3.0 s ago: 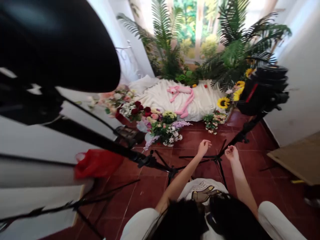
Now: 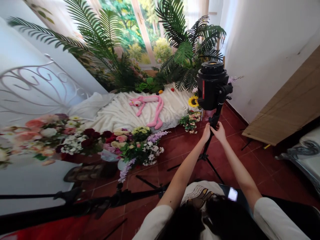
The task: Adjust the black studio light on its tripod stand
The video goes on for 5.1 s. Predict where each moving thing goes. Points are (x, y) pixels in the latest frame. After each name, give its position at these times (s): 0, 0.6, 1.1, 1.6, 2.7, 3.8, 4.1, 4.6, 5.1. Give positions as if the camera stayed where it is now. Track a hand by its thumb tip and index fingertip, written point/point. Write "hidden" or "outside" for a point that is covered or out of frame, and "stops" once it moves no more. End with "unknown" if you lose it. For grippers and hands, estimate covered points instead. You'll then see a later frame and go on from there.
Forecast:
black studio light with red stripe on tripod stand: (212, 87) (213, 85) (215, 58) (216, 48) (212, 50) (210, 53) stops
left hand: (208, 123)/(212, 123) (208, 123)/(208, 123) (217, 123)/(216, 124) (216, 119)/(216, 126) stops
right hand: (210, 127)/(214, 123) (207, 121)/(210, 123) (208, 110)/(214, 112) unknown

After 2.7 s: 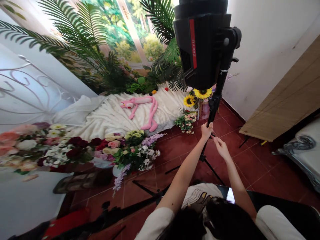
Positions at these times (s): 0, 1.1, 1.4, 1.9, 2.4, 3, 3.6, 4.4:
black studio light with red stripe on tripod stand: (202, 47) (201, 50) (201, 51) (201, 51) (202, 50) (200, 51) (200, 50) (196, 49)
right hand: (214, 139)/(210, 136) (215, 131)/(212, 141) (212, 133)/(217, 143) (215, 132)/(216, 140) (214, 135)/(218, 142) (210, 137)/(215, 141) stops

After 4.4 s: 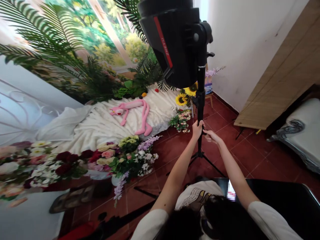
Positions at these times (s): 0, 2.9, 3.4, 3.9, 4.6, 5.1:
left hand: (202, 120)/(203, 126) (99, 225)/(98, 224) (99, 229)/(101, 223) (103, 226)/(99, 224) (101, 227)/(102, 222) (101, 228)/(99, 223)
right hand: (203, 130)/(209, 137) (89, 224)/(111, 216) (90, 222)/(107, 216) (96, 219)/(107, 213) (96, 221)/(94, 217) (99, 217)/(90, 217)

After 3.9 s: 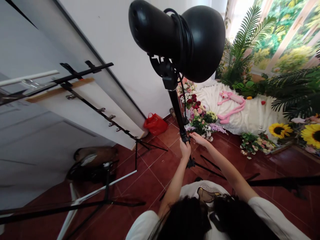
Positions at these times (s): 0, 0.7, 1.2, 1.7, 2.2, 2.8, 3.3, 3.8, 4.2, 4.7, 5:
black dome lamp on tripod stand: (170, 81) (170, 81) (172, 81) (175, 80) (176, 78) (177, 79) (180, 78) (178, 55) (173, 53) stops
right hand: (189, 134)/(191, 137) (190, 135)/(190, 133) (190, 135)/(189, 131) (189, 132)/(189, 131) (192, 132)/(191, 130) (194, 140)/(192, 137) unknown

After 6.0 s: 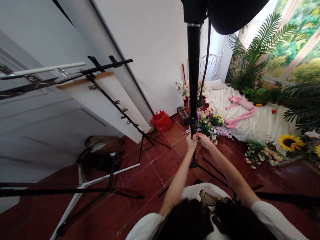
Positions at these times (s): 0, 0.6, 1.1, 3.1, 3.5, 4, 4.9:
black dome lamp on tripod stand: (194, 57) (194, 56) (194, 56) (197, 131) stops
left hand: (194, 134)/(196, 139) (194, 134)/(196, 138) (194, 135)/(196, 138) outside outside/(318, 204) outside/(319, 205) outside/(316, 205)
right hand: (195, 134)/(194, 135) (200, 136)/(197, 134) (198, 135)/(201, 135) (309, 212)/(307, 211) (317, 211)/outside (315, 211)/(319, 228) outside

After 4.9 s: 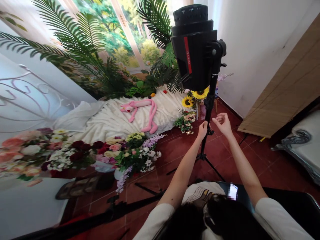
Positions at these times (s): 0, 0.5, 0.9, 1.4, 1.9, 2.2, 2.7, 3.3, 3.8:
black studio light with red stripe on tripod stand: (194, 55) (195, 56) (205, 75) (193, 91) (195, 90) stops
left hand: (206, 121)/(209, 127) (207, 121)/(209, 126) (199, 117)/(207, 118) (200, 118)/(207, 120) (202, 119)/(206, 121) (202, 120)/(209, 124) stops
right hand: (213, 120)/(218, 117) (201, 104)/(210, 95) (202, 115)/(208, 109) (201, 122)/(205, 118) (205, 129)/(207, 122) (211, 137)/(210, 136) (211, 138)/(209, 131) (214, 138)/(209, 136) (212, 139)/(208, 135)

